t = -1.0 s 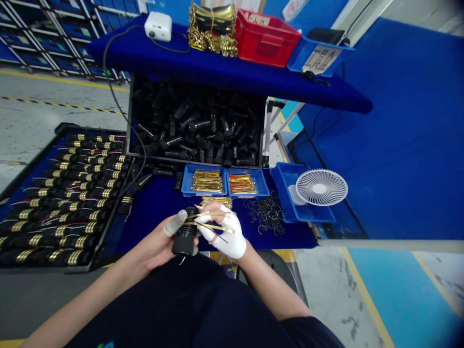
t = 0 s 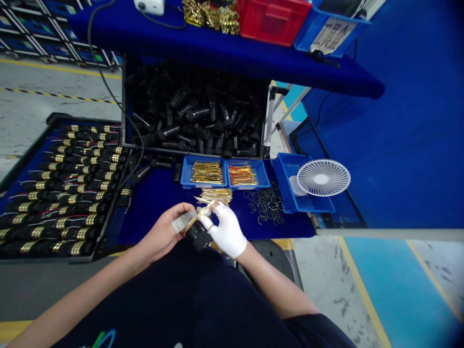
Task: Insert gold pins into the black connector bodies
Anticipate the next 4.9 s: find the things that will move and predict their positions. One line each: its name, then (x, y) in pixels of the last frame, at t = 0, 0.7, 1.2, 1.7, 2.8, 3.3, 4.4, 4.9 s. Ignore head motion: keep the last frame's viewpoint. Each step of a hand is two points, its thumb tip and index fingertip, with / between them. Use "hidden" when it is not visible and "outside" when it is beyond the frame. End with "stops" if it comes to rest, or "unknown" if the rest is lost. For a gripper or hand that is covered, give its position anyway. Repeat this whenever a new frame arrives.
black connector body: (198, 232) (202, 229) (196, 227) (190, 225) (194, 228) (195, 225) (188, 182) (186, 177)
gold pin with white wire: (194, 219) (199, 225) (175, 254) (174, 254) (178, 245) (181, 241) (197, 175) hidden
gold pin with red wire: hidden hidden hidden hidden hidden hidden (246, 156) (202, 178)
left hand: (196, 218)/(191, 211) (191, 218)/(188, 219) (202, 224)/(199, 223) (198, 225)/(195, 220) (196, 216)/(194, 224) (195, 210)/(195, 215) (188, 165)/(193, 168) (201, 178)/(195, 173)
right hand: (202, 214)/(207, 218) (205, 212)/(211, 216) (202, 214)/(205, 219) (258, 201)/(243, 222) (226, 195)/(215, 212) (206, 202)/(201, 210) (252, 152)/(253, 154) (197, 187)/(203, 189)

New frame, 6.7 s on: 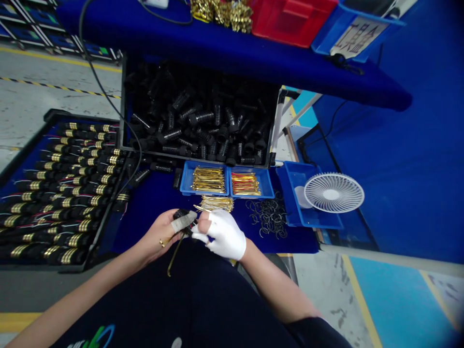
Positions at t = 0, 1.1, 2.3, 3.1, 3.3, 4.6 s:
black connector body: (187, 223) (191, 201) (190, 204) (190, 205) (189, 203) (193, 208)
left hand: (196, 220)/(193, 218) (177, 187)/(187, 191) (206, 219)/(192, 198) (203, 222)/(194, 200) (200, 217)/(188, 200) (190, 198)/(190, 192)
right hand: (193, 236)/(199, 239) (203, 209)/(199, 202) (208, 203)/(215, 212) (205, 202)/(211, 211) (206, 202)/(211, 208) (197, 195)/(200, 196)

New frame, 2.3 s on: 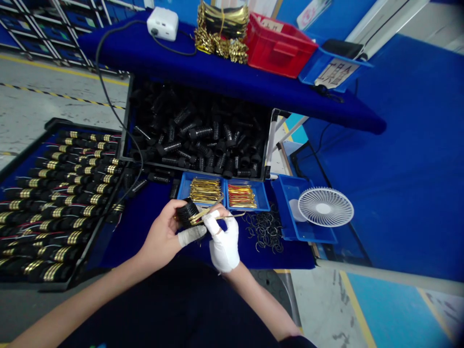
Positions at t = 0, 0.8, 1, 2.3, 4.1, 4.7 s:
black connector body: (188, 216) (188, 217) (187, 215) (191, 220) (193, 193) (198, 212)
left hand: (203, 232)/(190, 210) (200, 235)/(192, 211) (197, 230)/(186, 212) (188, 209)/(188, 204) (203, 184)/(195, 177) (207, 183)/(203, 192)
right hand: (205, 215)/(212, 225) (203, 214)/(208, 223) (203, 215)/(208, 220) (195, 207)/(198, 209) (191, 209)/(201, 182) (193, 228)/(200, 201)

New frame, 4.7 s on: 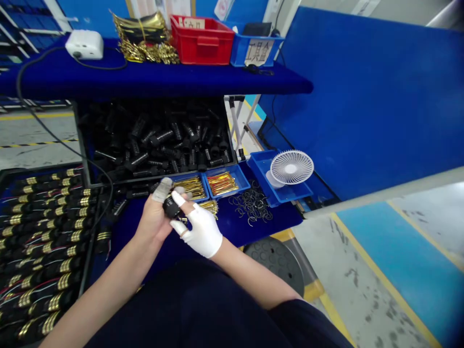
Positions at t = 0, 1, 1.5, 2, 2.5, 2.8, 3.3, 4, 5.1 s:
black connector body: (173, 207) (225, 215) (249, 208) (261, 211) (250, 221) (244, 213) (245, 204) (246, 206) (248, 224)
thin black ring: hidden hidden hidden hidden hidden (256, 195) (256, 202) (250, 205) hidden
left hand: (170, 179)/(172, 188) (228, 209)/(231, 206) (262, 214)/(249, 195) (271, 215)/(263, 198) (244, 203)/(262, 213) (241, 201)/(248, 202) (258, 209)/(243, 194) (256, 210)/(248, 194) (245, 212)/(250, 219)
right hand: (173, 223)/(172, 196) (268, 214)/(266, 212) (270, 214)/(274, 212) (263, 216)/(263, 202) (256, 212)/(252, 208) (260, 199)/(254, 194) (258, 200)/(260, 200) (252, 210)/(254, 202) (246, 233)/(241, 218)

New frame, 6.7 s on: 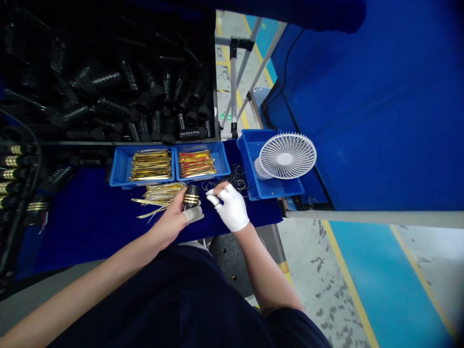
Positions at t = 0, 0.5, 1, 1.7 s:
black connector body: (191, 199) (191, 195) (183, 194) (118, 225)
thin black ring: (207, 192) (197, 189) hidden hidden
left hand: (202, 211)/(194, 188) (201, 206)/(192, 179) (182, 205)/(184, 177) (109, 220)/(127, 201)
right hand: (211, 196)/(209, 194) (200, 197)/(201, 187) (177, 202)/(181, 184) (104, 237)/(104, 216)

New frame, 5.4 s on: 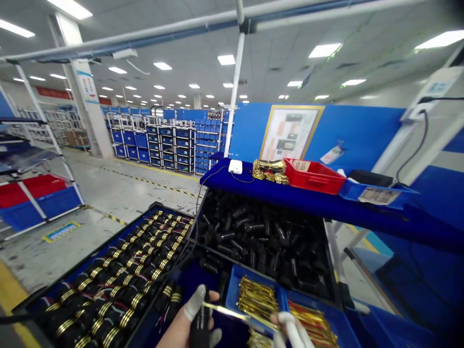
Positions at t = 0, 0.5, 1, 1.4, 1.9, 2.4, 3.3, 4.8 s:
black connector body: (201, 326) (234, 343) outside outside outside outside (216, 340) (218, 322)
gold pin with white wire: hidden hidden outside outside outside outside (222, 302) hidden
gold pin with black wire: hidden hidden hidden hidden hidden hidden (245, 288) (229, 317)
left hand: (207, 289)/(216, 300) (226, 326)/outside (236, 343)/(249, 343) outside outside outside (218, 298)/(225, 317) (219, 301)/(227, 301)

